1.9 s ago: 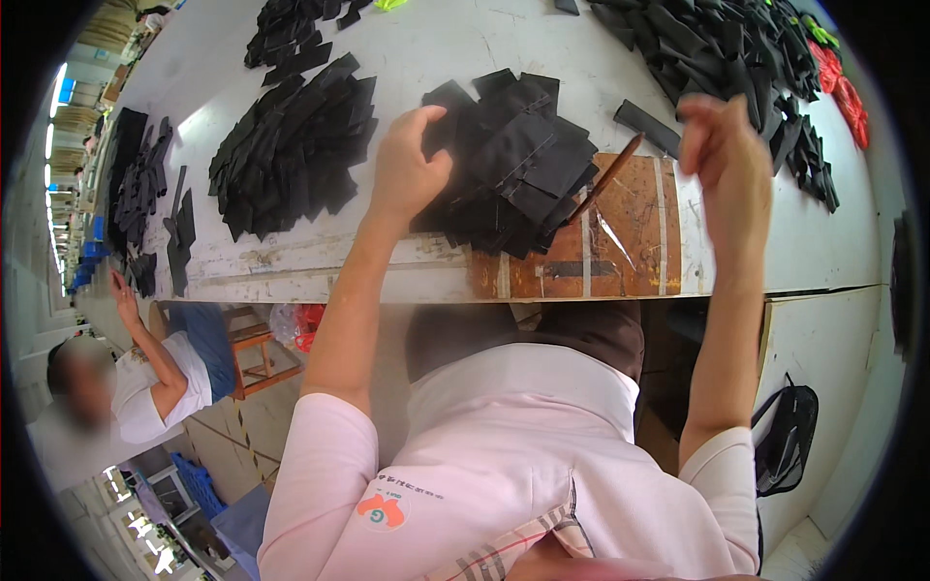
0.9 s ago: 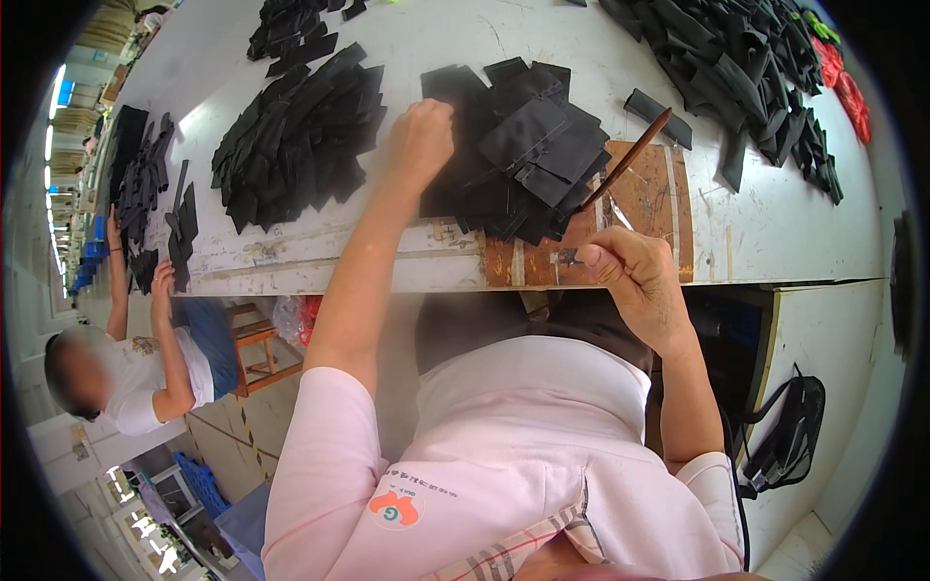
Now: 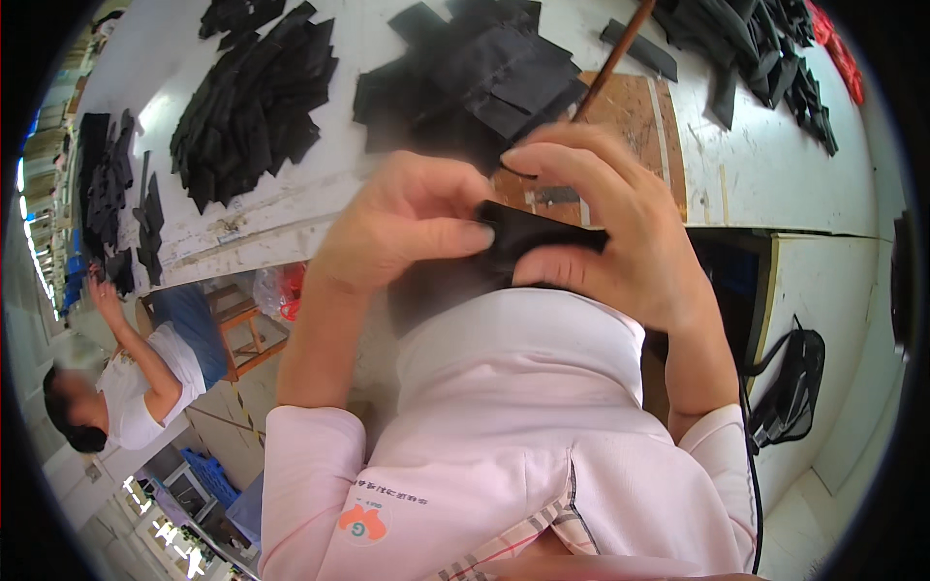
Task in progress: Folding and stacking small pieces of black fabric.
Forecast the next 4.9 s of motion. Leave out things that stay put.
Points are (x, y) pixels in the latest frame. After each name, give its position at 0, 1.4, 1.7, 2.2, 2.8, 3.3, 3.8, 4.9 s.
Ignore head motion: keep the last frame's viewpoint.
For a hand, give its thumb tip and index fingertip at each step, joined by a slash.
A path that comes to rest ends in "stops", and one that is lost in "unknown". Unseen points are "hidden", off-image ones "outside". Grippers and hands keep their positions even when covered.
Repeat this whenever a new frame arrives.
small black fabric sleeve: (535, 238) (555, 281) (524, 190) (518, 170) (527, 176) (540, 190) (636, 253) (579, 90)
left hand: (482, 232)/(498, 217) (524, 259)/(533, 243) (511, 213)/(510, 204) (514, 186)/(506, 168) (508, 181)/(500, 158) (542, 197)/(540, 161) (608, 198)/(664, 124) (554, 89)/(576, 63)
right hand: (517, 238)/(538, 172) (554, 259)/(558, 246) (553, 201)/(572, 168) (539, 189)/(540, 178) (541, 173)/(548, 190) (556, 193)/(571, 190) (699, 116)/(683, 165) (584, 74)/(584, 111)

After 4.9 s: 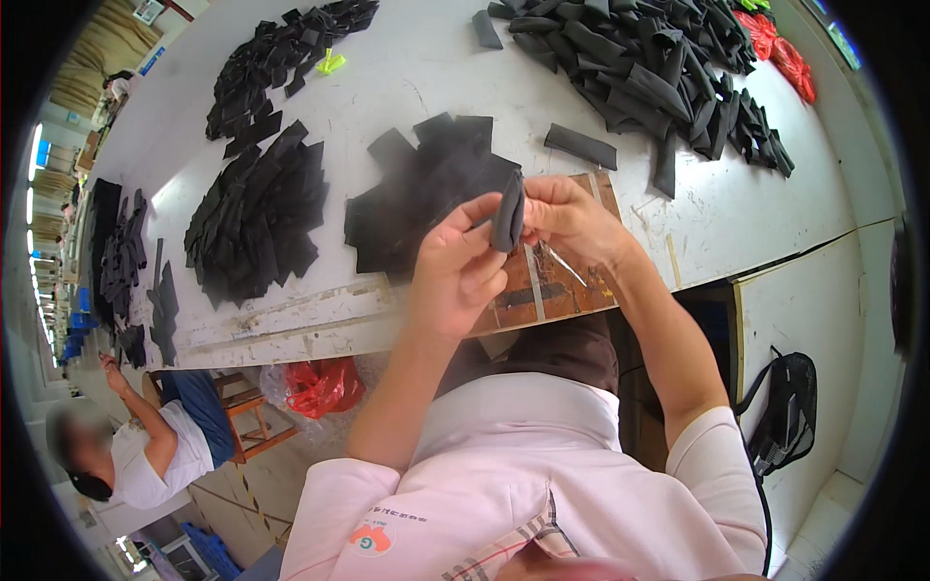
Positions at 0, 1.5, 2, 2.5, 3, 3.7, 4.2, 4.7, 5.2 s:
small black fabric sleeve: (509, 214) (522, 200) (494, 197) (501, 194) (508, 178) hidden hidden hidden hidden
small black fabric sleeve: hidden hidden hidden hidden hidden (437, 250) (481, 301) (497, 335) (489, 346)
left hand: (484, 221)/(503, 192) (533, 190)/(537, 183) (447, 175)/(465, 159) (490, 156)/(491, 151) (427, 194)/(403, 174) (430, 230)/(428, 220) (409, 255)/(431, 250) (459, 311)/(469, 299) (457, 325)/(466, 310)
right hand: (512, 198)/(520, 225) (513, 239)/(540, 239) (499, 239)/(530, 244) (522, 229)/(539, 230) (527, 211)/(534, 204) (462, 275)/(447, 243) (493, 292)/(506, 288) (512, 323)/(526, 320) unknown

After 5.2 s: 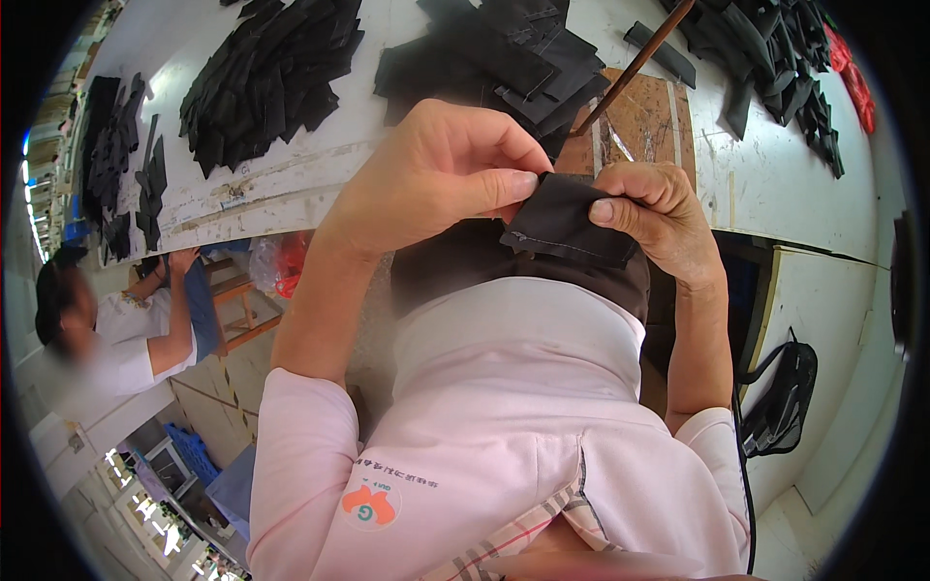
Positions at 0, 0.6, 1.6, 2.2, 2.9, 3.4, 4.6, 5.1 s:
small black fabric sleeve: (570, 222) (576, 148) (570, 143) (608, 153) (601, 145) (733, 126) (667, 44) (673, 68)
left hand: (536, 185)/(546, 172) (543, 171)/(546, 167) (556, 141)/(556, 124) (591, 201)/(610, 138) (586, 142)/(577, 139) (710, 121)/(729, 82) (614, 45)/(605, 31) (627, 72)/(619, 66)

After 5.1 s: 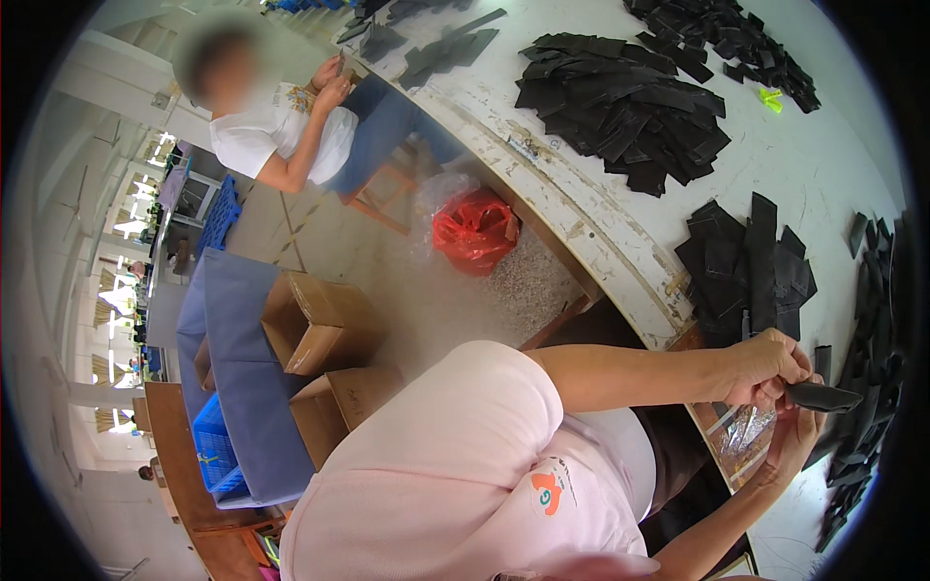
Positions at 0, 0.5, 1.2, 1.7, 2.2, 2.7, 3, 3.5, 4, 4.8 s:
small black fabric sleeve: (821, 397) (826, 396) (843, 387) (847, 386) (851, 394) (847, 402) (844, 410) (836, 408) (837, 412) (829, 389)
left hand: (806, 380)/(806, 372) (813, 370)/(818, 357) (841, 373)/(837, 370) (837, 411)/(839, 400) (834, 418)/(835, 399) (827, 422)/(829, 406) (818, 419)/(815, 395) (805, 405)/(790, 386) (812, 407)/(812, 392) (834, 387)/(844, 384)
right hand: (808, 397)/(811, 374) (812, 400)/(805, 388) (826, 402)/(835, 385) (814, 398)/(815, 392) (805, 406)/(802, 407) (795, 417)/(799, 412) (797, 416)/(795, 416) (802, 403)/(804, 400) (798, 416)/(804, 404) (787, 381)/(791, 386)

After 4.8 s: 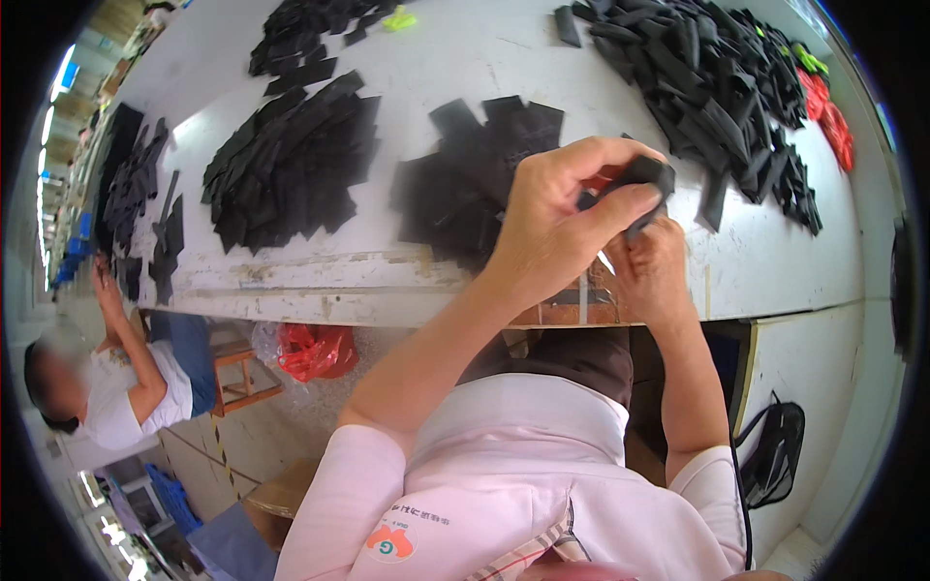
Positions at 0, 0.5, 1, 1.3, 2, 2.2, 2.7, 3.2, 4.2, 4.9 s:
small black fabric sleeve: (644, 189) (684, 187) (695, 181) (648, 185) (601, 196) (596, 200) hidden hidden hidden hidden
small black fabric sleeve: hidden hidden hidden hidden hidden hidden hidden hidden (566, 322) (564, 294)
left hand: (640, 190)/(650, 173) (671, 197)/(656, 188) (676, 205)/(670, 189) (644, 205)/(645, 186) (564, 154)/(587, 157) (566, 148)/(585, 152) (441, 108)/(419, 101) (433, 211)/(427, 195) (549, 297)/(551, 285) (551, 297)/(547, 288)
right hand: (596, 227)/(606, 224) (644, 225)/(654, 235) (656, 224)/(659, 228) (604, 240)/(616, 225) (589, 230)/(614, 239) (599, 235)/(616, 242) (717, 150)/(671, 171) (518, 262)/(510, 267) (566, 306)/(576, 307) (566, 300)/(585, 278)

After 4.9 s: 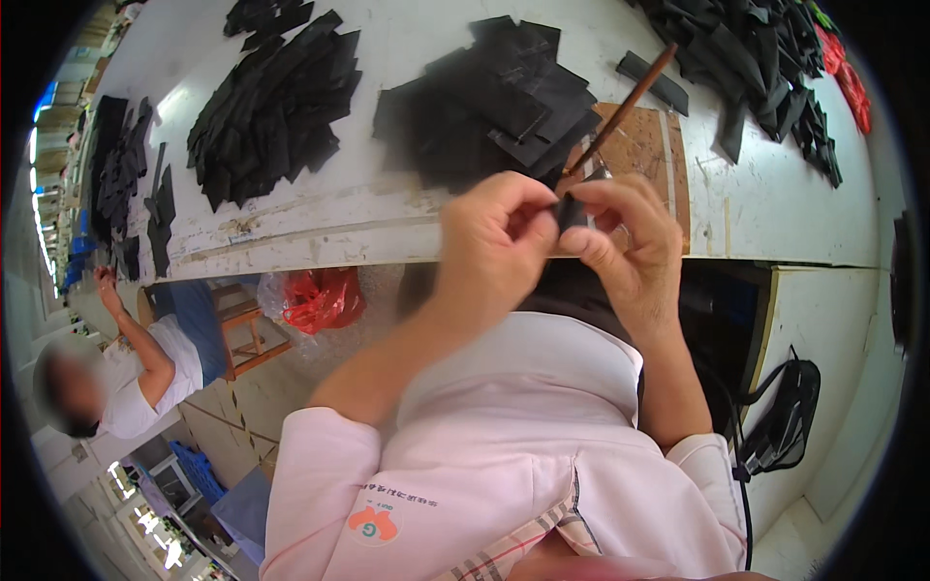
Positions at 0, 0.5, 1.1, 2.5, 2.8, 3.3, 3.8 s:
small black fabric sleeve: (568, 215) (580, 194) (580, 164) (616, 195) (625, 75) (621, 63) (585, 80)
left hand: (554, 219)/(548, 208) (562, 201)/(563, 193) (583, 236)/(583, 205) (595, 188)/(586, 151) (570, 37)/(637, 9) (577, 23)/outside (539, 89)/(550, 62)
right hand: (570, 222)/(591, 196) (573, 214)/(587, 199) (600, 216)/(599, 212) (646, 171)/(643, 200) (667, 49)/(661, 101) (668, 44)/(660, 88) (595, 78)/(602, 120)

